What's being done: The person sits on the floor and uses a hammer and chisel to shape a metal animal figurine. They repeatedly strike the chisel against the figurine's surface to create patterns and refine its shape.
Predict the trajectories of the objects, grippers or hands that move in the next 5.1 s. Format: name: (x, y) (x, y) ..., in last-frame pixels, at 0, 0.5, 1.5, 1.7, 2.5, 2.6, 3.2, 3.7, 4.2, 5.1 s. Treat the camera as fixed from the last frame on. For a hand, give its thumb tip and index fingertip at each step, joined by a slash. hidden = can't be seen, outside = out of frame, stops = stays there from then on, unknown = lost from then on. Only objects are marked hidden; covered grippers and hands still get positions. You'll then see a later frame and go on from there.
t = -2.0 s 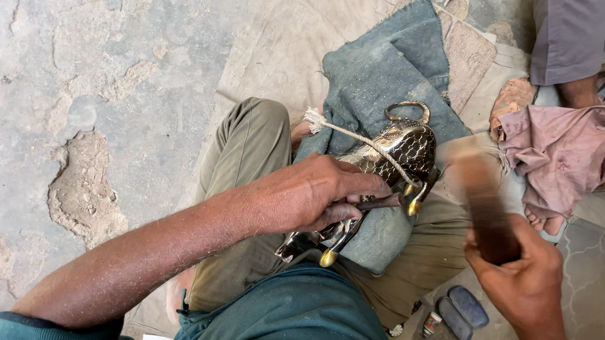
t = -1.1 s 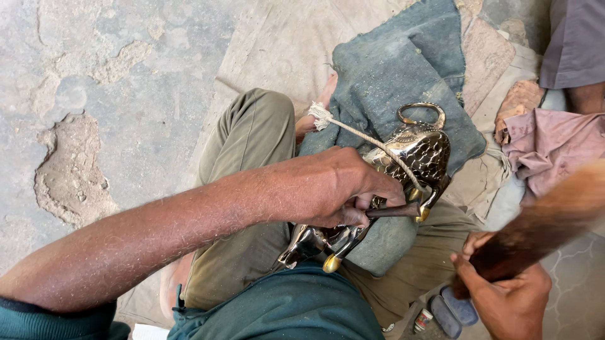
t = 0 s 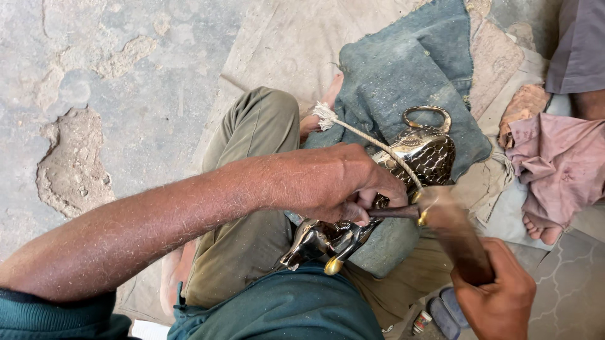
wooden mallet stick: (460, 238) (510, 229) (556, 287) (525, 298) (600, 213) (493, 219) (567, 217) (509, 222) (484, 227) (487, 225)
metal chisel: (388, 212) (386, 209) (379, 142) (377, 140) (397, 161) (398, 165) (393, 169) (392, 167) (388, 172) (383, 175)
left hand: (368, 229)/(402, 205) (365, 228)/(394, 205) (371, 181)/(406, 148) (361, 170)/(390, 133) (372, 183)/(415, 150) (371, 183)/(411, 155) (366, 186)/(400, 160) (364, 184)/(398, 157) (362, 189)/(402, 158) (360, 192)/(398, 162)
right hand: (450, 263)/(463, 250) (455, 262)/(469, 248) (469, 273)/(497, 262) (431, 266)/(458, 244) (500, 264)/(520, 242) (488, 272)/(502, 248) (477, 272)/(498, 248) (469, 274)/(491, 254) (462, 277)/(483, 251) (464, 271)/(489, 251)

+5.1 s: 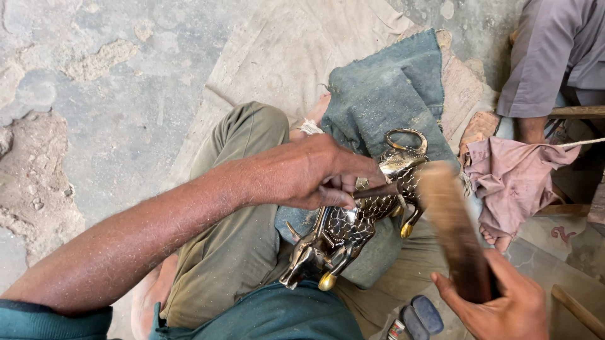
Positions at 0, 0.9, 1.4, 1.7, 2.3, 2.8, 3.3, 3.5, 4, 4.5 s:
wooden mallet stick: (456, 236) (466, 237) (542, 234) (504, 234) (539, 232) (459, 247) (462, 237) (451, 245) (483, 243) (527, 237)
metal chisel: (373, 192) (371, 195) (369, 199) (367, 195) (366, 203) (365, 205) (361, 204) (361, 205) (361, 210) (364, 215)
left hand: (352, 207)/(387, 181) (357, 213)/(387, 187) (351, 216)/(379, 190) (350, 213)/(381, 183) (351, 220)/(381, 192) (351, 222)/(379, 195) (348, 224)/(377, 188) (346, 224)/(371, 196) (346, 229)/(374, 199) (350, 232)/(377, 203)
right hand: (438, 279)/(458, 259) (448, 279)/(469, 261) (462, 283)/(480, 256) (460, 282)/(483, 261) (447, 275)/(470, 255) (468, 290)/(485, 266) (454, 279)/(470, 263) (469, 296)/(468, 274) (450, 289)/(472, 272) (447, 278)/(468, 257)

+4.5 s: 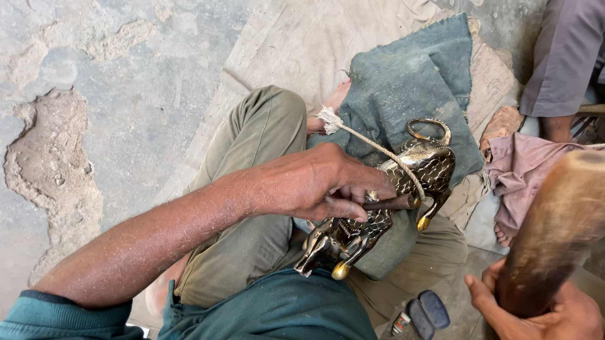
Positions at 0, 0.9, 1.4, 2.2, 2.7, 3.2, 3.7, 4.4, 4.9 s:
wooden mallet stick: (553, 236) (521, 241) (561, 298) (407, 269) (416, 268) (383, 286) (375, 286) (392, 290) (413, 299)
metal chisel: (383, 204) (384, 208) (387, 212) (394, 240) (388, 245) (385, 260) stops
left hand: (368, 221)/(397, 193) (364, 227)/(393, 199) (366, 229)/(393, 202) (376, 253)/(405, 235) (378, 238)/(402, 233) (376, 244)/(401, 251) (379, 256)/(377, 261) (356, 262)/(393, 263) (352, 262)/(385, 259)
right hand: (463, 274)/(487, 254) (469, 289)/(486, 271) (500, 284)/(505, 262) (376, 302)/(393, 283) (376, 296)/(393, 281) (367, 305)/(382, 297) (357, 308)/(372, 298) (371, 304)/(387, 302) (382, 304)/(400, 296)

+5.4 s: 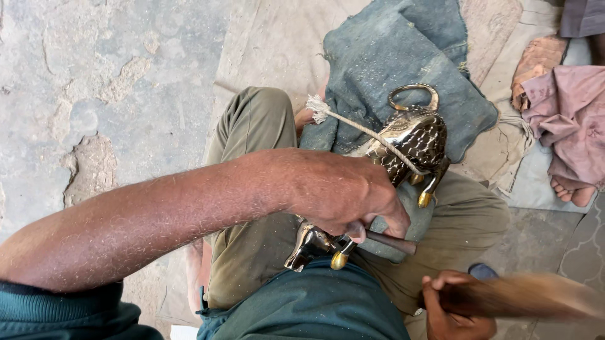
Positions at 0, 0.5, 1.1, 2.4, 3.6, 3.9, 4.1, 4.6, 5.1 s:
wooden mallet stick: (515, 297) (526, 275) (472, 270) outside (549, 282) (518, 304) (511, 305) (535, 287) (437, 228)
metal chisel: (388, 241) (386, 229) (392, 234) (380, 205) (286, 152) (369, 178) (397, 199) (402, 220) (388, 215)
left hand: (356, 250)/(395, 242) (358, 244)/(392, 226) (366, 249)/(410, 236) (354, 226)/(394, 202) (292, 175)/(292, 155) (369, 210)/(379, 176) (385, 222)/(403, 191) (389, 236)/(408, 209) (382, 227)/(399, 204)
right hand: (424, 285)/(441, 280) (433, 274)/(452, 267) (438, 280)/(461, 267) (554, 268)/(587, 259) (438, 231)/(465, 230) (428, 244)/(454, 244) (427, 244)/(453, 243) (447, 289)/(467, 266) (479, 269)/(486, 241)

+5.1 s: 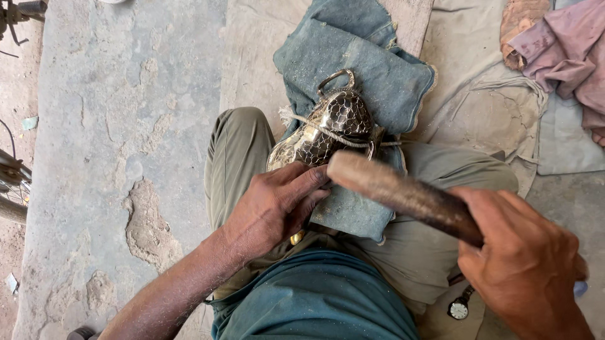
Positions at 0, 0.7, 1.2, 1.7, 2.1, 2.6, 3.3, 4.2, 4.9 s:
wooden mallet stick: (411, 198) (415, 189) (409, 186) (425, 167) (413, 187) (437, 176) (485, 197) (419, 226) (417, 232)
metal chisel: (326, 184) (326, 181) (331, 180) (333, 176) (337, 181) (336, 183) (332, 184) (332, 200) (333, 202)
left hand: (325, 197)/(332, 171) (325, 197)/(330, 172) (324, 198)/(333, 169) (325, 200)/(330, 171) (326, 201)/(333, 175) (324, 203)/(330, 181) (320, 214)/(328, 190) (321, 216)/(334, 189) (320, 217)/(341, 187)
right hand: (466, 233)/(462, 200) (469, 236)/(462, 189) (462, 229)/(454, 189) (451, 211)/(462, 173) (456, 232)/(450, 188) (446, 224)/(461, 189) (455, 238)/(467, 206) (445, 279)/(464, 253) (427, 281)/(447, 260)

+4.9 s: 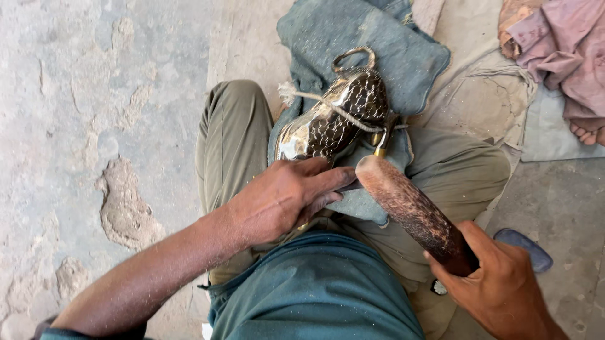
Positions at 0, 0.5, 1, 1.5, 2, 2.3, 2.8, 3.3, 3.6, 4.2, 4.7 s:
wooden mallet stick: (418, 215) (432, 221) (493, 220) (545, 275) (524, 203) (519, 209) (491, 231) (433, 222) (419, 230) (462, 200) (424, 204)
metal chisel: (348, 185) (351, 184) (353, 192) (352, 194) (345, 188) (344, 191) (343, 190) (343, 195) (346, 200) (339, 189) (340, 187)
left hand: (333, 200)/(357, 170) (334, 199)/(354, 173) (333, 208)/(355, 186) (333, 210)/(356, 187) (330, 200)/(350, 174) (329, 205)/(352, 186) (333, 206)/(354, 180) (331, 208)/(353, 191) (329, 212)/(352, 190) (329, 206)/(343, 181) (331, 203)/(348, 176)
right hand: (426, 262)/(447, 242) (438, 260)/(459, 241) (448, 256)/(473, 239) (455, 251)/(484, 245) (467, 257)/(499, 241) (444, 268)/(468, 244) (461, 266)/(469, 238) (438, 275)/(457, 253) (430, 278)/(441, 257) (449, 245)/(462, 218) (460, 252)/(466, 209)

